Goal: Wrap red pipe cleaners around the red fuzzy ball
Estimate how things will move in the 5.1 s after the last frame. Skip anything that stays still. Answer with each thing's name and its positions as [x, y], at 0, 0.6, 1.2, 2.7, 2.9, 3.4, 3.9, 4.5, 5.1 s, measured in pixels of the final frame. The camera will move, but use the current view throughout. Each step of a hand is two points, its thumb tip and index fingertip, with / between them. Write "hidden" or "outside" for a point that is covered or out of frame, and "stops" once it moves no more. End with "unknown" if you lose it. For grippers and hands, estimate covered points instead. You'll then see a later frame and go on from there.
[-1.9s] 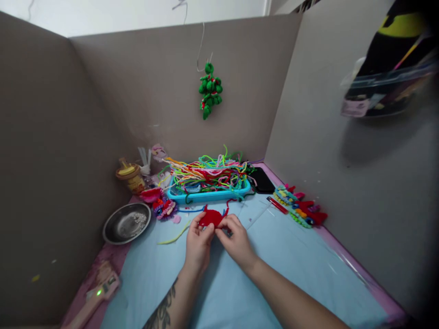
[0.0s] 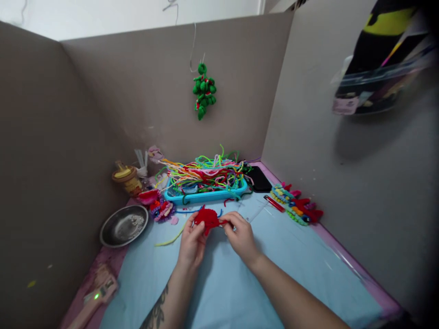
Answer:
red fuzzy pipe-cleaner ball: [207, 218] [207, 218] [208, 218] [206, 219] [207, 221] [198, 215] [206, 217] stops
left hand: [204, 222]/[198, 214] [205, 222]/[198, 213] [205, 223]/[198, 213] [205, 222]/[199, 214] [208, 223]/[201, 215] [195, 218]/[189, 212] [204, 222]/[197, 212] stops
right hand: [225, 221]/[219, 221] [222, 222]/[219, 222] [223, 221]/[220, 224] [216, 229]/[212, 223] [218, 226]/[215, 229] [235, 213]/[230, 217] [219, 225]/[216, 224] [220, 226]/[217, 228] [218, 224]/[218, 227]

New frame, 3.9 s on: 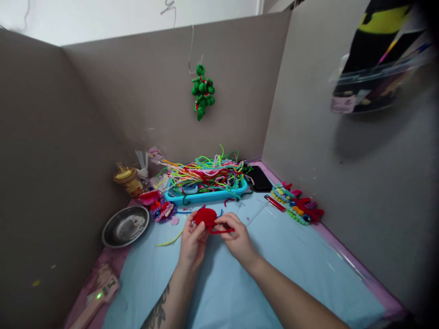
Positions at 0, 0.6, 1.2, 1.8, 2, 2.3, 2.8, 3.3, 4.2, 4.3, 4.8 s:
red fuzzy pipe-cleaner ball: [205, 218] [205, 219] [205, 218] [204, 218] [202, 217] [201, 217] [203, 217] [212, 217] [213, 227] stops
left hand: [203, 223]/[196, 213] [205, 223]/[197, 215] [206, 222]/[197, 214] [205, 222]/[195, 214] [204, 222]/[193, 215] [201, 221]/[192, 215] [199, 221]/[195, 215] [204, 223]/[201, 217] [217, 236]/[210, 214] stops
right hand: [218, 225]/[215, 224] [219, 226]/[216, 228] [217, 224]/[218, 227] [212, 233]/[211, 224] [214, 229]/[217, 219] [225, 216]/[225, 217] [217, 223]/[217, 221] [220, 218]/[216, 217] [221, 222]/[222, 227] [221, 224]/[222, 228] [219, 229]/[224, 232]

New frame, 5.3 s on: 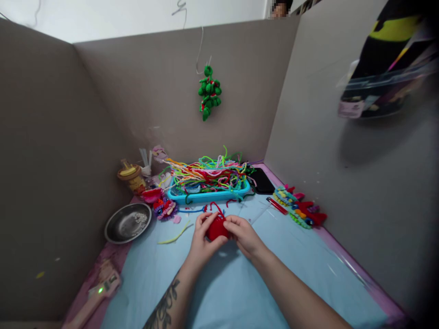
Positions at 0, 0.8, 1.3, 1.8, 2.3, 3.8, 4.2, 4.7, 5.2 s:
red fuzzy pipe-cleaner ball: [217, 228] [213, 225] [212, 225] [214, 226] [214, 228] [215, 215] [214, 216] [209, 216] [208, 217]
left hand: [225, 237]/[218, 214] [216, 228]/[211, 209] [210, 223]/[209, 210] [225, 236]/[212, 212] [225, 242]/[213, 212] [216, 226]/[197, 208] [216, 226]/[196, 208] [201, 219]/[200, 211] [205, 223]/[197, 211]
right hand: [223, 223]/[227, 230] [223, 221]/[223, 226] [216, 228]/[222, 233] [217, 228]/[225, 236] [228, 221]/[226, 217] [226, 219]/[229, 216] [225, 222]/[227, 218] [223, 223]/[227, 221] [223, 225]/[220, 225]

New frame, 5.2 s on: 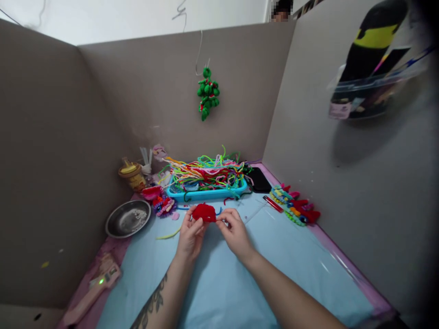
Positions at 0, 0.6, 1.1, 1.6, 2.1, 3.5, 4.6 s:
right hand: [219, 221]/[216, 222] [221, 221]/[223, 224] [218, 221]/[221, 225] [218, 226]/[217, 228] [220, 219]/[222, 218] [218, 223]/[220, 226] [212, 228]/[215, 231]

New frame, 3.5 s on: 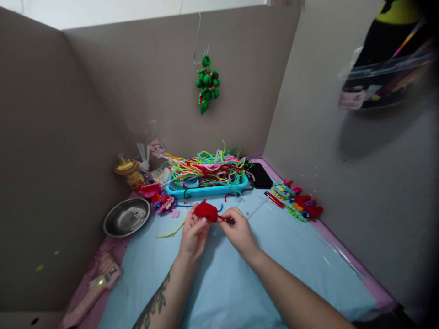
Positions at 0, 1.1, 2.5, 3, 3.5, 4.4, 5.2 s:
red fuzzy pipe-cleaner ball: [206, 212] [205, 213] [207, 215] [206, 214] [212, 211] [212, 212] [219, 229]
left hand: [205, 218]/[197, 204] [206, 219]/[195, 204] [216, 225]/[206, 209] [209, 220]/[198, 204] [215, 220]/[199, 202] [213, 218]/[204, 206] [216, 223]/[209, 204]
right hand: [220, 219]/[222, 222] [214, 225]/[218, 227] [220, 222]/[212, 225] [219, 220]/[217, 220] [219, 219]/[219, 222] [216, 223]/[215, 230] [221, 226]/[218, 220]

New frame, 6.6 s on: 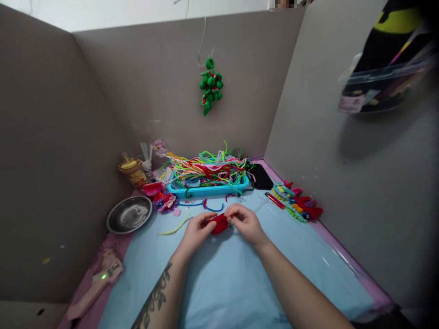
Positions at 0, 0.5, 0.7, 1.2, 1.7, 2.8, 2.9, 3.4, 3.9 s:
left hand: [217, 223]/[218, 216] [218, 226]/[218, 226] [216, 226]/[217, 224] [216, 226]/[215, 222] [214, 224]/[213, 220] [216, 225]/[216, 219] [217, 225]/[216, 219] [215, 224]/[214, 218] [216, 228]/[219, 218]
right hand: [228, 216]/[228, 219] [225, 217]/[222, 215] [223, 221]/[219, 218] [222, 222]/[218, 218] [224, 221]/[220, 218] [226, 219]/[222, 223] stops

